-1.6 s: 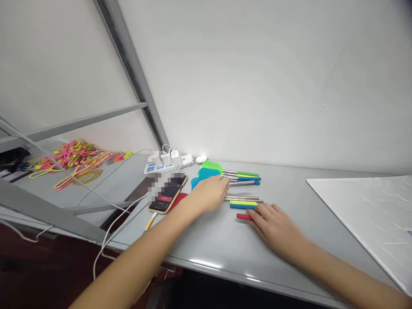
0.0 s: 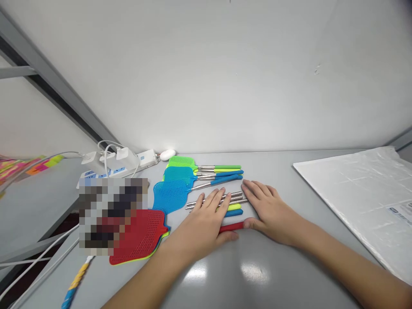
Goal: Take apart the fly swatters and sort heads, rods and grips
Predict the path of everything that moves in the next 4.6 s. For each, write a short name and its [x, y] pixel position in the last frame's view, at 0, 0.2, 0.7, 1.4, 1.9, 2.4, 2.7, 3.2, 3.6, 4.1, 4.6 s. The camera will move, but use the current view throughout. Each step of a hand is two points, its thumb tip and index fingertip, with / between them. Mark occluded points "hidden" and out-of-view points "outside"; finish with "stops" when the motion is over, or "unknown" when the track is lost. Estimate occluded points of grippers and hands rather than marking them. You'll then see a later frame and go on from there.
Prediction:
blue swatter head: [171, 195] [171, 195] [171, 195] [171, 195] [171, 195] [171, 195] [181, 152] [217, 209] [132, 260] [128, 290] [129, 250]
steel rod: [202, 185] [202, 185] [202, 185] [202, 185] [202, 185] hidden hidden hidden [255, 238] [172, 283] [166, 240]
blue swatter grip: [227, 179] [227, 179] [227, 179] [227, 179] [227, 179] [253, 197] [282, 217] [372, 278] [379, 250] [248, 250] [258, 255]
left hand: [239, 236]/[234, 196] [237, 229]/[235, 197] [233, 224]/[235, 195] [234, 224]/[233, 195] [239, 228]/[226, 190] [204, 195]/[204, 196] [194, 196]/[197, 186] [203, 206]/[200, 201] [99, 272]/[127, 273] [113, 273]/[130, 276] [90, 303]/[104, 294]
right hand: [242, 220]/[241, 187] [240, 221]/[240, 189] [238, 220]/[243, 191] [236, 228]/[242, 194] [231, 190]/[228, 185] unknown

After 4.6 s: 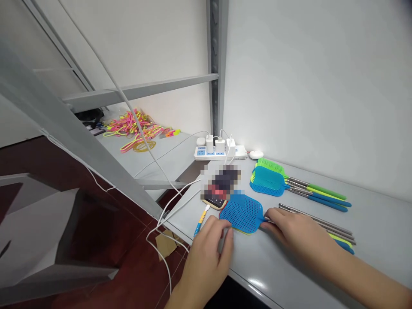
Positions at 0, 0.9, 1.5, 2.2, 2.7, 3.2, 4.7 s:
blue swatter head: [243, 213] [236, 205] stops
steel rod: [269, 221] [327, 299] outside outside outside [329, 199] [329, 208]
blue swatter grip: [407, 296] outside outside outside outside [327, 253] [333, 250]
left hand: [230, 233]/[233, 232] [325, 298]/[312, 301] outside outside outside [315, 196]/[304, 202] [358, 281]/[342, 216]
right hand: [264, 223]/[275, 229] [328, 291]/[310, 283] outside outside outside [365, 273]/[333, 249] [400, 226]/[380, 205]

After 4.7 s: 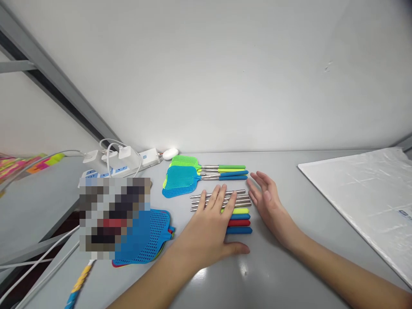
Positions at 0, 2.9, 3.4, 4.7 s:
blue swatter head: [181, 180] [154, 272] [160, 269] [144, 239]
steel rod: [210, 178] [287, 242] [202, 257] [259, 215]
blue swatter grip: [234, 178] hidden [266, 259] outside
left hand: [251, 253]/[238, 194] outside [119, 282]/[121, 299] outside/[214, 258]
right hand: [264, 189]/[258, 173] [277, 294]/[259, 264] [184, 287]/[189, 278] [234, 241]/[233, 290]

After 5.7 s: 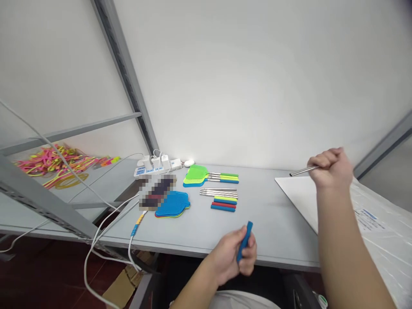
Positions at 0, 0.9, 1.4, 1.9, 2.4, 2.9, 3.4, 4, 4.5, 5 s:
steel rod: [308, 169] [219, 186] [216, 187] [216, 188] [219, 186] [219, 186] [219, 186] [219, 186] [219, 186] hidden
blue swatter grip: [245, 241] [224, 209] stops
green swatter head: [197, 173] [197, 173] [197, 173] [197, 173] [197, 173] [203, 150] [199, 213] [184, 210] [180, 213] [169, 203]
steel rod: [214, 173] [214, 173] [214, 173] [214, 173] [214, 174] [221, 161] [227, 221] [247, 191] [199, 214] [196, 206]
green swatter grip: [229, 175] [229, 175] [229, 175] [229, 175] [229, 172] [228, 167] [250, 180] [299, 209] [235, 209] hidden
left hand: [247, 223]/[250, 245] [216, 211]/[218, 210] [215, 213]/[214, 212] [218, 216]/[218, 217] [220, 216]/[220, 217] [213, 207]/[214, 206] [191, 217]/[190, 213] [175, 212]/[175, 215] [172, 212]/[174, 219] [140, 222]/[139, 223]
right hand: [328, 139]/[333, 156] [252, 178]/[250, 185] [210, 182]/[205, 186] [213, 184]/[208, 189] [214, 173]/[214, 174] [220, 164]/[218, 162] [223, 223]/[233, 237] [248, 196]/[245, 191] [198, 213]/[196, 216] [184, 198]/[189, 203]

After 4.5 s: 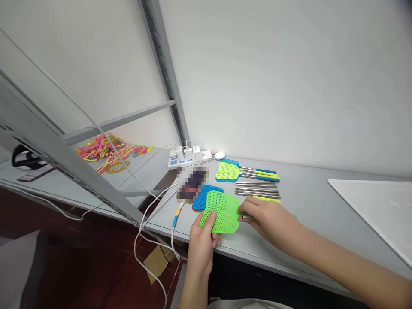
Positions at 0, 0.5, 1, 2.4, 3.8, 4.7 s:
green swatter head: [223, 212] [208, 199] [209, 195] stops
steel rod: [245, 215] [242, 207] [240, 198] [378, 203] [386, 223] outside
green swatter grip: [294, 217] hidden hidden [339, 215] [348, 236] [285, 232]
left hand: [216, 211]/[215, 217] [183, 217]/[182, 217] [199, 216]/[201, 220] [353, 218]/[336, 231] [347, 240]/[337, 249] [279, 216]/[280, 220]
right hand: [245, 215]/[241, 217] [223, 194]/[228, 200] [228, 196]/[227, 204] [405, 175]/[375, 198] [411, 191]/[387, 217] outside

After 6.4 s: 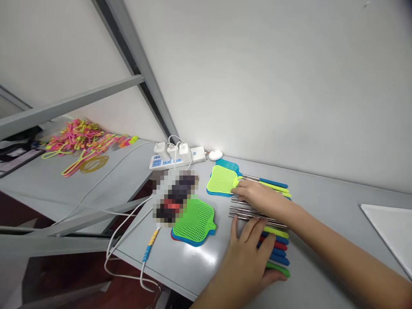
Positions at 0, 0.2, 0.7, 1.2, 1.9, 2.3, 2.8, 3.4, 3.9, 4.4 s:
neon yellow swatter head: [223, 180] [223, 180] [223, 180] [236, 159] [200, 224] [218, 256] [191, 225] [194, 217] stops
steel rod: [249, 183] [248, 182] [246, 181] [258, 173] [332, 221] [268, 289] [221, 239] [330, 257] outside outside
neon yellow swatter grip: [281, 194] [281, 194] hidden hidden outside [336, 277] [256, 222] [267, 274] [311, 269] [349, 264]
left hand: [291, 285]/[277, 238] [291, 285]/[275, 239] [291, 282]/[274, 240] [280, 268]/[270, 244] [195, 228]/[202, 230] [210, 249]/[211, 259] [162, 248]/[152, 234] [271, 295]/[262, 254] outside [341, 265]/[332, 273]
right hand: [241, 196]/[235, 199] [244, 197]/[237, 200] [249, 188]/[248, 186] [256, 175]/[254, 175] [346, 240]/[328, 229] [259, 279]/[245, 267] [217, 232]/[209, 229] [304, 242]/[289, 276] outside outside

